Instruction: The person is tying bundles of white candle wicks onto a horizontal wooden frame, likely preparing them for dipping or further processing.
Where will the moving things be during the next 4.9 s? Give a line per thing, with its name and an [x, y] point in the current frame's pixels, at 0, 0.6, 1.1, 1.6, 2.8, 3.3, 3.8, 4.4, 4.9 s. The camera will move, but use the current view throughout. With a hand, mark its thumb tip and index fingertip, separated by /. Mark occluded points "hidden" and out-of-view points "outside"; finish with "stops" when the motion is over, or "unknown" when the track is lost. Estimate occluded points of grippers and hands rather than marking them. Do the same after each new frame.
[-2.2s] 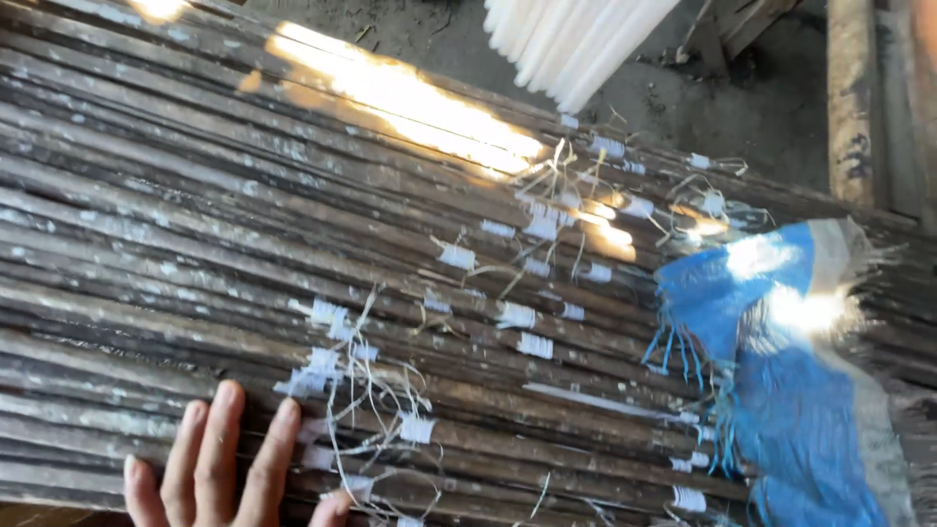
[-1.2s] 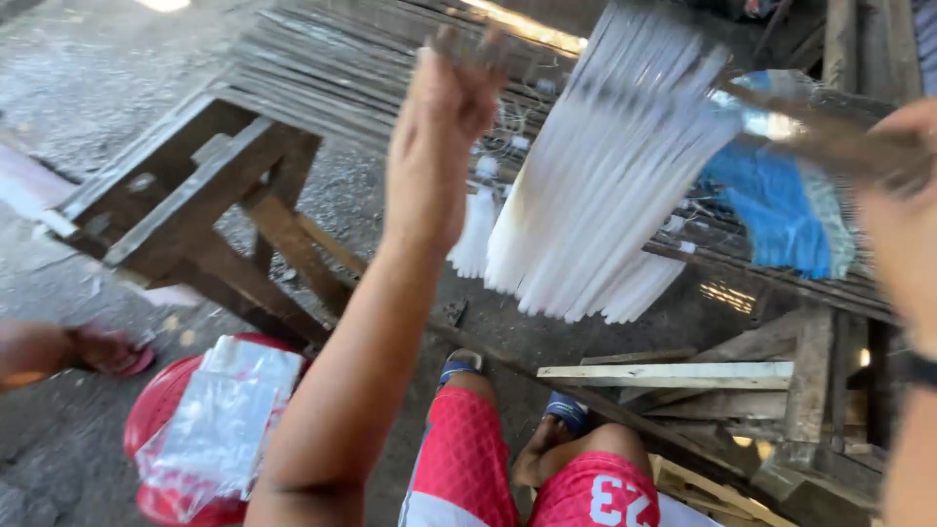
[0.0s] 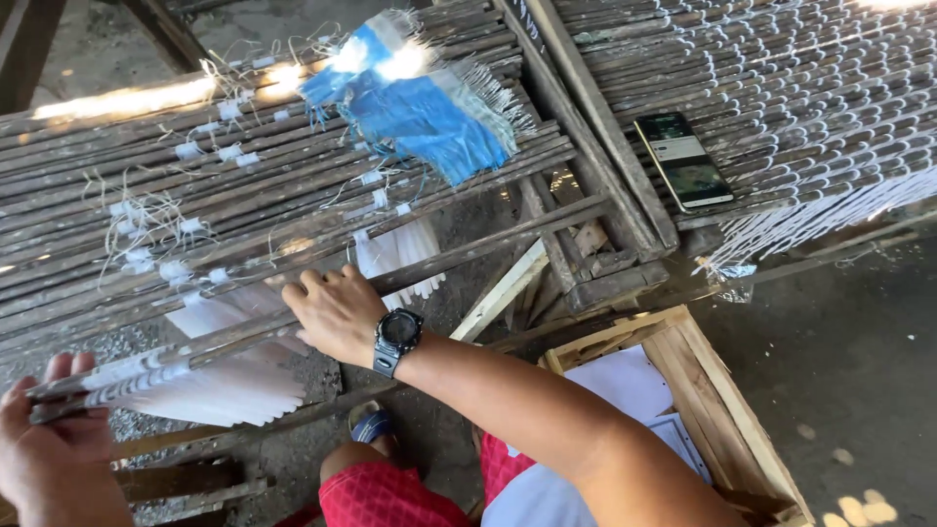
wooden rod with hanging white candles: [249, 328] [258, 314] [254, 313] [263, 307] [288, 313] [271, 303] [258, 298] [274, 312] [260, 307]
wooden rod with hanging white candles: [246, 335] [260, 324] [258, 325] [266, 318] [306, 306] [265, 324] [248, 328] [273, 354] [247, 351]
wooden rod with hanging white candles: [243, 344] [259, 334] [257, 331] [265, 323] [310, 310] [265, 332] [251, 338] [268, 361] [237, 392]
left hand: [17, 398]/[27, 382] [36, 379]/[60, 369] [26, 372]/[75, 369] [61, 386]/[87, 375] unknown
right hand: [297, 330]/[295, 293] [455, 268]/[459, 238] [481, 258]/[484, 229] [484, 258]/[487, 226] [489, 253]/[485, 224] [502, 248]/[497, 238] [499, 263]/[500, 245] [507, 260]/[500, 250] [499, 274]/[496, 260]

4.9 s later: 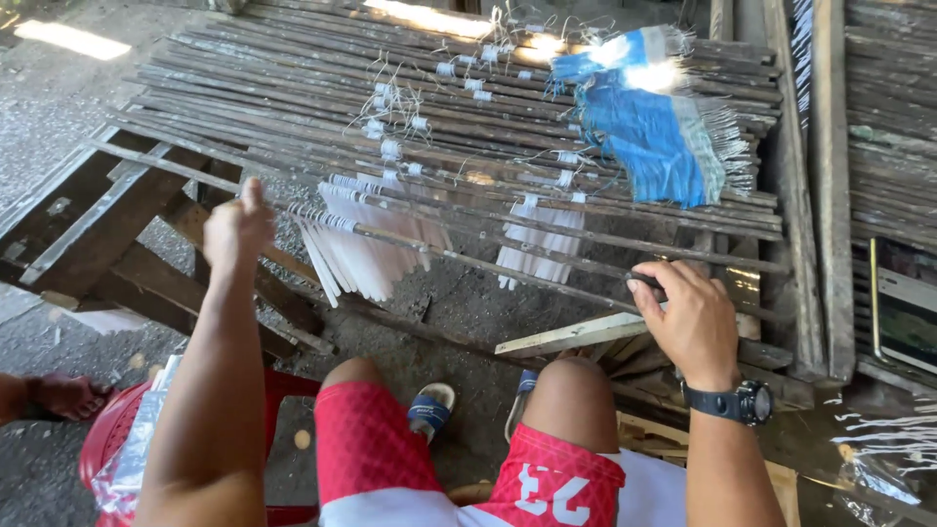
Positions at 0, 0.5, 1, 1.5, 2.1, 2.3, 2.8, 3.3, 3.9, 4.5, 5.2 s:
wooden rod with hanging white candles: [425, 205] [430, 199] [434, 105] outside [505, 140] [505, 133] [532, 162] [549, 169] [557, 164] [536, 168] [522, 165]
wooden rod with hanging white candles: [410, 221] [432, 214] [420, 205] [430, 201] stops
wooden rod with hanging white candles: [395, 239] [421, 229] stops
small bunch of white candles: hidden hidden hidden hidden [586, 241] [592, 262] [607, 260] [622, 265] [631, 264] [611, 275] [601, 284]
left hand: [254, 183]/[259, 211] [354, 179]/[347, 173] [295, 100]/[290, 102] outside [500, 148]/[445, 84] [498, 139]/[448, 69] [532, 170]/[489, 91] [557, 176]/[516, 100] [568, 174]/[524, 96] [558, 181]/[509, 107] [525, 178]/[479, 98]
right hand: [635, 286]/[639, 273] [643, 269]/[641, 263] [642, 266]/[640, 260] [559, 203]/[553, 179] [607, 209]/[604, 202] [600, 226]/[597, 215] [551, 254]/[558, 204] [573, 244]/[589, 234] [611, 232]/[618, 223] [622, 238]/[608, 234] [636, 236]/[626, 212]

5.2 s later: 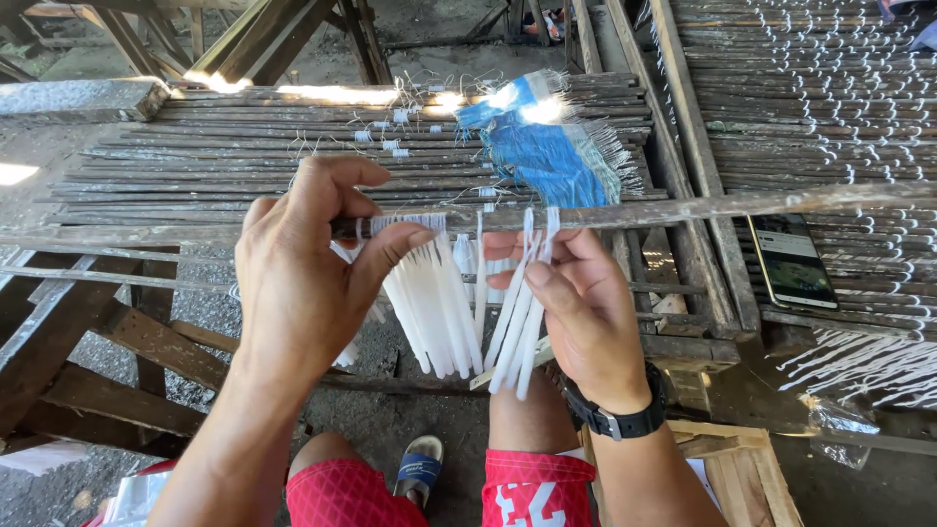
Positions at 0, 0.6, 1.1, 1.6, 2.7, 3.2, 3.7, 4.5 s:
wooden rod with hanging white candles: [432, 224] [411, 205] [415, 204] [433, 194] [289, 152] [334, 102] [368, 64] [397, 90]
small bunch of white candles: [520, 315] [499, 289] [504, 289] [527, 243] hidden [775, 341] [495, 309] [498, 322]
left hand: [428, 239]/[373, 180] [393, 218]/[327, 165] [394, 218]/[326, 161] [430, 210]/[360, 158] [258, 160]/[168, 105] unknown
right hand: [536, 268]/[526, 248] [523, 284]/[512, 245] [532, 275]/[534, 220] [507, 225]/[549, 211] unknown

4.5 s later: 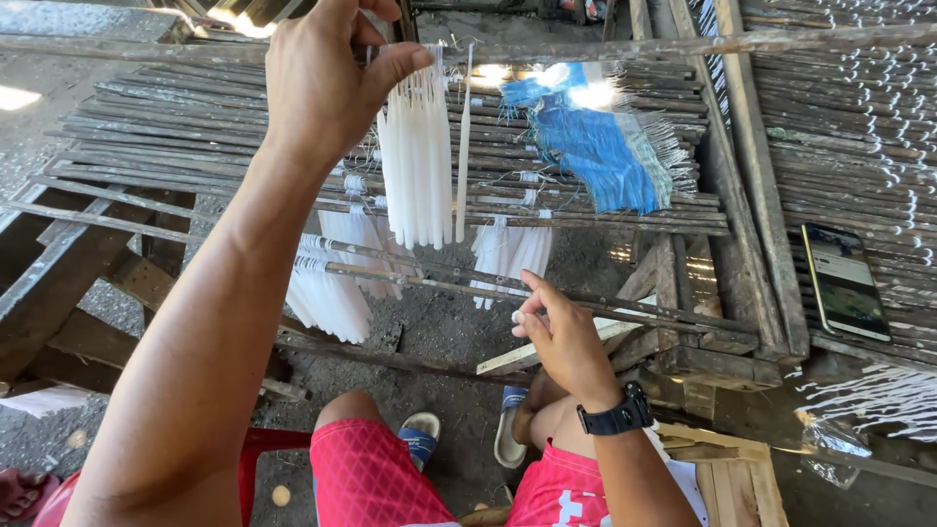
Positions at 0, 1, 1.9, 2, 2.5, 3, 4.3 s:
wooden rod with hanging white candles: [447, 56] [389, 191] [369, 239] [367, 242] [387, 248] [402, 242] [402, 242]
wooden rod with hanging white candles: [388, 256] [388, 256] [388, 256] [388, 256] [388, 256] [388, 256] [447, 270]
small bunch of white candles: [520, 318] [620, 386] [637, 363] [640, 370] [626, 393] [531, 411] [502, 408]
left hand: [433, 55]/[384, 17] [344, 187]/[328, 149] [280, 226]/[265, 214] [280, 230]/[264, 215] [305, 219]/[285, 217] [376, 309]/[342, 270] [382, 270]/[373, 245]
right hand: [521, 315]/[518, 279] [638, 305]/[643, 301] [625, 273]/[627, 277] [619, 273]/[622, 278] [612, 313]/[616, 316] [548, 357]/[551, 352] [475, 341]/[478, 343]

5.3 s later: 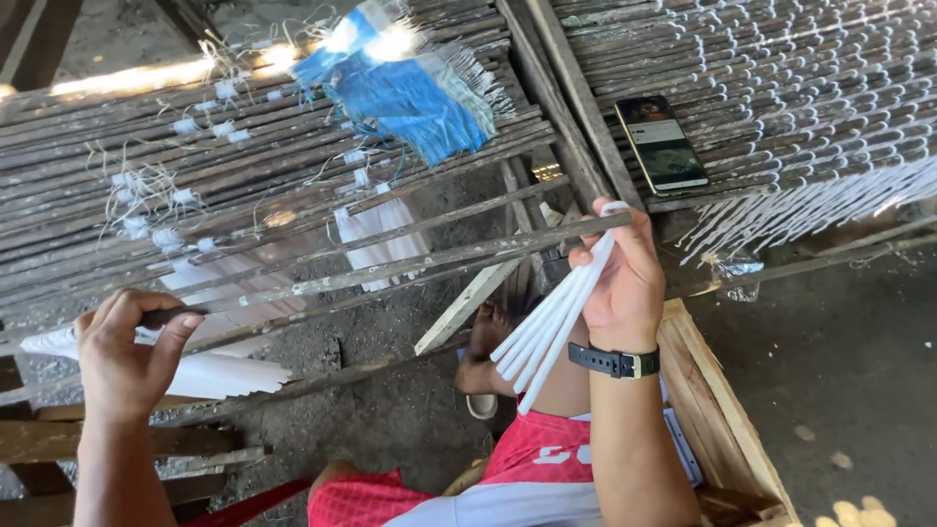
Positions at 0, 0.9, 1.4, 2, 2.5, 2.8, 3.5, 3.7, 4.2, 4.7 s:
wooden rod with hanging white candles: [249, 300] [246, 307] [240, 305] [232, 307] [244, 284] [221, 237] [257, 247] [276, 264] [280, 286] [295, 287]
small bunch of white candles: [553, 322] [562, 328] [540, 312] [547, 295] [393, 354] [399, 272] [424, 238] [402, 254] [451, 281] [407, 291]
left hand: [199, 321]/[174, 308] [192, 326]/[165, 316] [195, 325]/[162, 315] [194, 329]/[166, 320] [197, 307]/[169, 301] [145, 278]/[113, 275] [216, 272]/[180, 269] [237, 280]/[206, 278] [250, 300]/[224, 291] [259, 305]/[229, 300]
right hand: [615, 223]/[619, 215] [621, 229]/[622, 231] [584, 226]/[604, 201] [597, 201]/[572, 196] [387, 287]/[368, 270] [377, 321]/[369, 311] [447, 240]/[445, 223] [458, 232]/[456, 213] [424, 254]/[412, 241] [672, 116]/[677, 90]

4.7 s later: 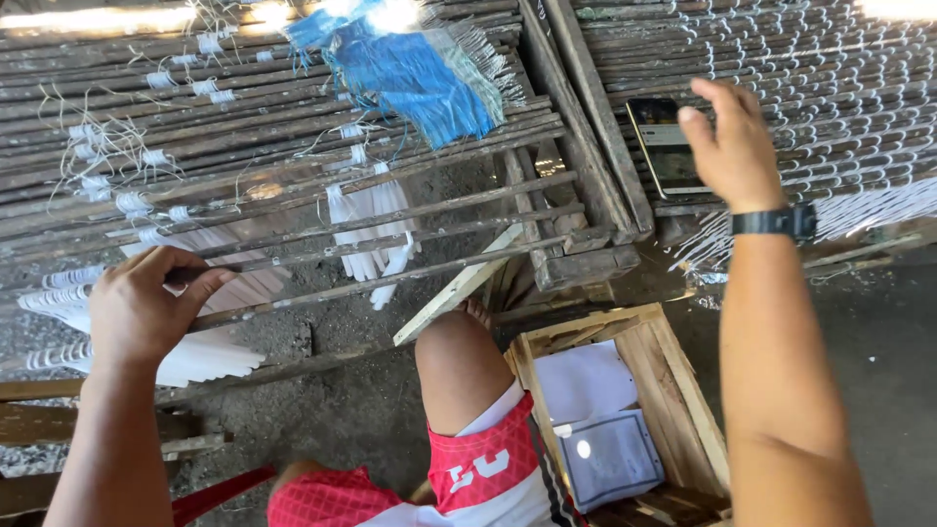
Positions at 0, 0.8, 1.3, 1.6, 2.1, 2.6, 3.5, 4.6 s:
wooden rod with hanging white candles: [271, 262] [279, 265] [274, 264] [275, 261] [280, 261] [249, 263] [282, 251] [255, 262]
small bunch of white candles: [392, 272] [392, 272] [392, 272] [392, 272] [392, 272] [392, 272] [420, 271] [420, 269]
right hand: [683, 113]/[689, 87] [697, 129]/[687, 100] [692, 128]/[681, 97] [769, 140]/[761, 130] [561, 418]/[543, 412] [453, 277]/[446, 263] [428, 235]/[415, 222] [409, 240]/[399, 230]

